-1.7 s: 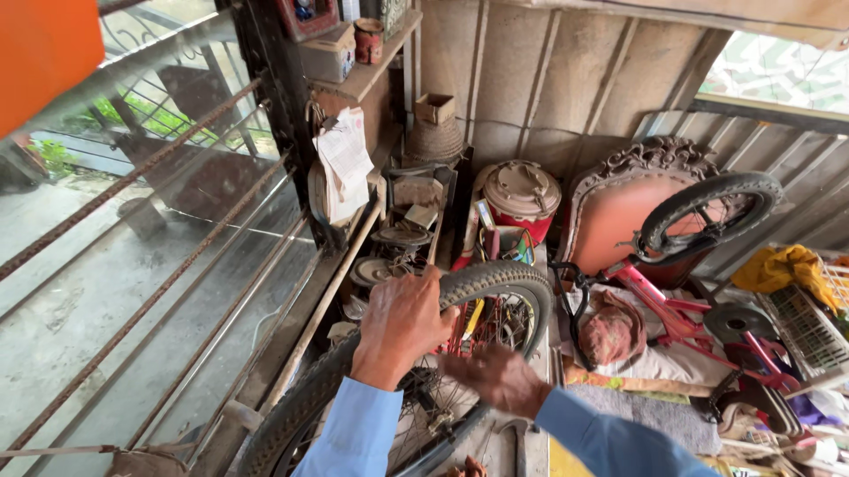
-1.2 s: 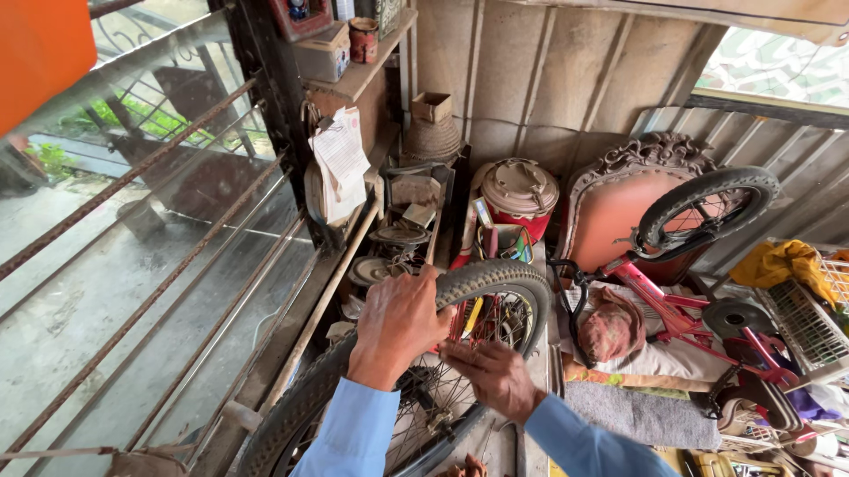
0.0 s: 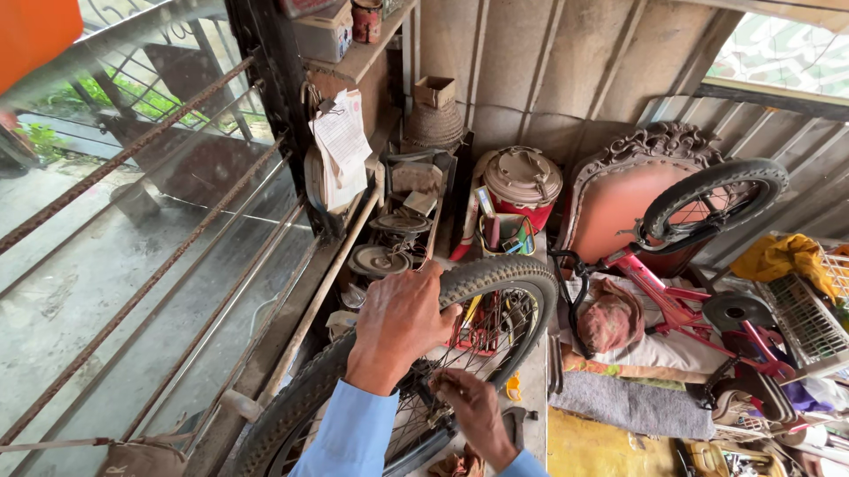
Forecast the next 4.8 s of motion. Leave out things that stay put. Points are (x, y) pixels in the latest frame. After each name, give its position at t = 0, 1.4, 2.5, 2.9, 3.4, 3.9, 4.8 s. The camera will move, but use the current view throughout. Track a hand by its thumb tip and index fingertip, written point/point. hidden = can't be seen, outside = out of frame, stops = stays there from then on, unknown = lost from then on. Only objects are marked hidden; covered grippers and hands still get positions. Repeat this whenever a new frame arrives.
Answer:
small brown piece of sandpaper: (439, 383) (466, 325) hidden hidden hidden hidden hidden
left hand: (458, 310)/(433, 276) (458, 309)/(433, 278) (457, 302)/(431, 270) (455, 301)/(430, 269) (461, 309)/(437, 278) (468, 317)/(442, 288) (470, 316)/(445, 292)
right hand: (445, 386)/(435, 379) (469, 338)/(471, 319) (457, 374)/(444, 358) (441, 382)/(436, 369) (437, 358)/(427, 353) (444, 368)/(438, 351) (449, 373)/(444, 364)

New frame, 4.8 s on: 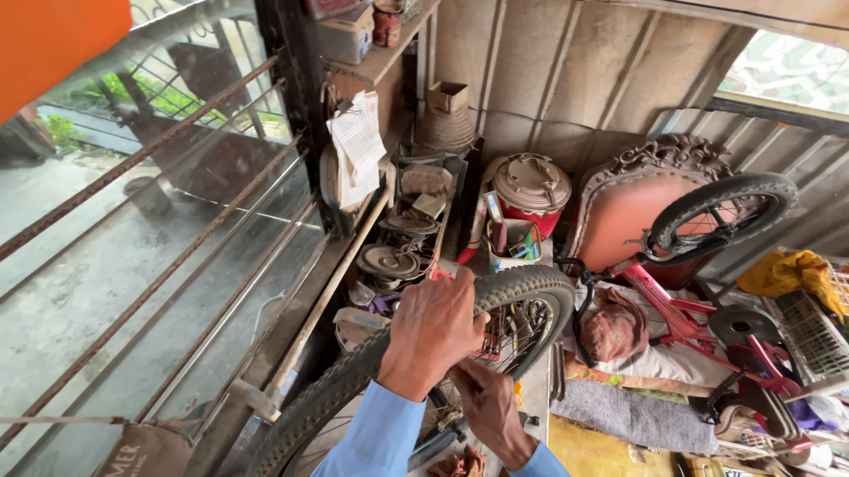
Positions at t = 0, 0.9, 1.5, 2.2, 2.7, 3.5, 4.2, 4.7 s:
left hand: (480, 317)/(456, 293) (481, 320)/(456, 295) (479, 315)/(451, 287) (480, 312)/(453, 287) (471, 304)/(445, 280) (481, 303)/(444, 282) (491, 308)/(454, 279) (503, 286)/(444, 287)
right hand: (456, 374)/(451, 366) (455, 378)/(450, 372) (452, 370)/(443, 371) (455, 376)/(447, 373) (453, 353)/(442, 345) (445, 365)/(434, 357) (462, 373)/(452, 358) (466, 363)/(436, 341)

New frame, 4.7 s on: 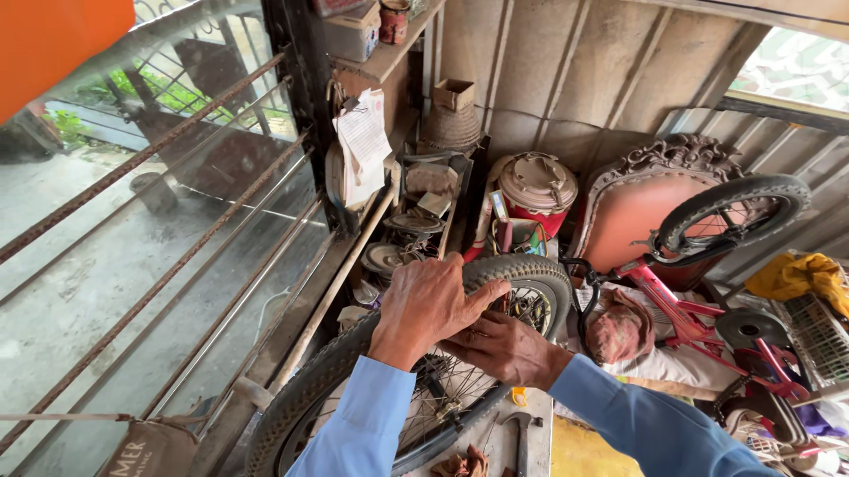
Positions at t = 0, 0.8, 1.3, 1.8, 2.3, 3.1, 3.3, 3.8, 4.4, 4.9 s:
right hand: (469, 362)/(438, 339) (463, 379)/(436, 370) (464, 387)/(440, 381) (465, 377)/(440, 378) (463, 367)/(432, 358) (472, 383)/(444, 381) (464, 363)/(444, 355) (445, 351)/(435, 331) (442, 363)/(436, 342) (446, 381)/(439, 356)

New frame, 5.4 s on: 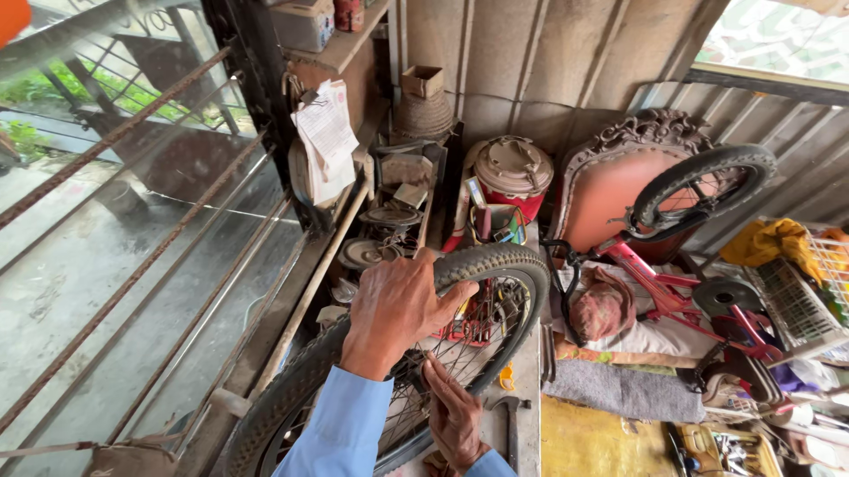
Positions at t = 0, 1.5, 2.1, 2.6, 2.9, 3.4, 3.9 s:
left hand: (472, 286)/(429, 270) (468, 290)/(428, 274) (467, 294)/(429, 276) (473, 306)/(434, 279) stops
right hand: (434, 380)/(426, 360) (427, 363)/(419, 345) (429, 368)/(420, 350) (460, 398)/(455, 384) (449, 394)/(441, 379) (448, 397)/(441, 382) (458, 407)/(441, 395)

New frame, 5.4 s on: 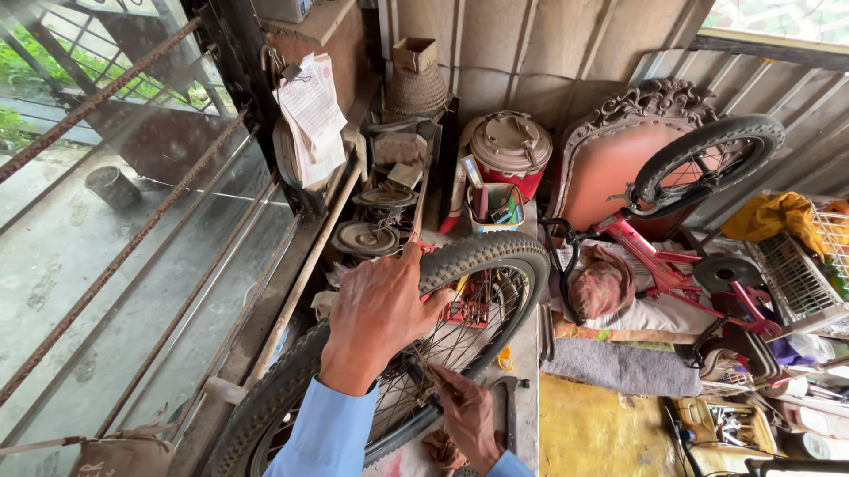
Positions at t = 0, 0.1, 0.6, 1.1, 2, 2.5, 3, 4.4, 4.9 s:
small brown piece of sandpaper: (432, 371) (430, 368) (433, 345) (428, 359) hidden hidden hidden hidden hidden
left hand: (447, 292)/(411, 261) (447, 292)/(410, 258) (448, 295)/(411, 268) (445, 299)/(410, 259) (451, 310)/(416, 276) (455, 305)/(420, 273) (450, 294)/(421, 263) (454, 293)/(419, 259) (464, 297)/(430, 269)
right hand: (440, 376)/(435, 362) (441, 374)/(437, 361) (446, 353)/(439, 344) (441, 364)/(434, 352) (448, 344)/(440, 345) (456, 344)/(449, 332) (459, 351)/(454, 332) (425, 337)/(422, 325) (435, 330)/(425, 336)

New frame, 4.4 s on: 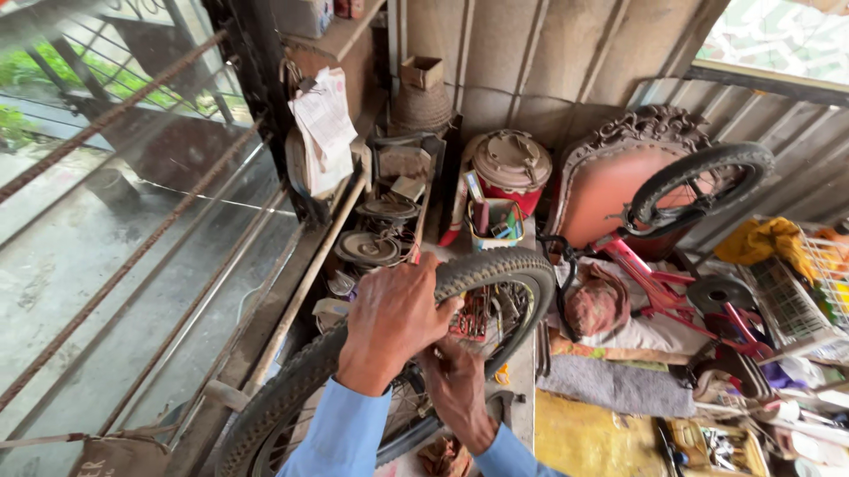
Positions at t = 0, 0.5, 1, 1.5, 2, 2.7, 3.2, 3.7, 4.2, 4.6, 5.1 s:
bicycle wheel with knobby black tire: (403, 374) (408, 380) (410, 381) (406, 376) (402, 375) (403, 377) (393, 387) (400, 366) (403, 360) stops
small brown piece of sandpaper: hidden hidden hidden hidden (442, 378) (443, 344) (452, 341) (462, 339) (471, 336) (454, 313) hidden
left hand: (457, 303)/(424, 270) (467, 307)/(434, 279) (473, 316)/(440, 282) (459, 305)/(431, 270) (448, 303)/(418, 268) (451, 313)/(416, 276) (409, 344)/(376, 302) (384, 359)/(347, 322) (447, 307)/(413, 260) (445, 307)/(408, 257) (454, 310)/(418, 265)
right hand: (425, 347)/(422, 335) (435, 341)/(425, 346) (435, 352)/(426, 357) (433, 366)/(427, 351) (451, 385)/(447, 376) (445, 350)/(443, 335) (417, 359)/(412, 350) (395, 371)/(387, 361) (481, 343)/(470, 331) (457, 321)/(449, 309) (460, 328)/(457, 312)

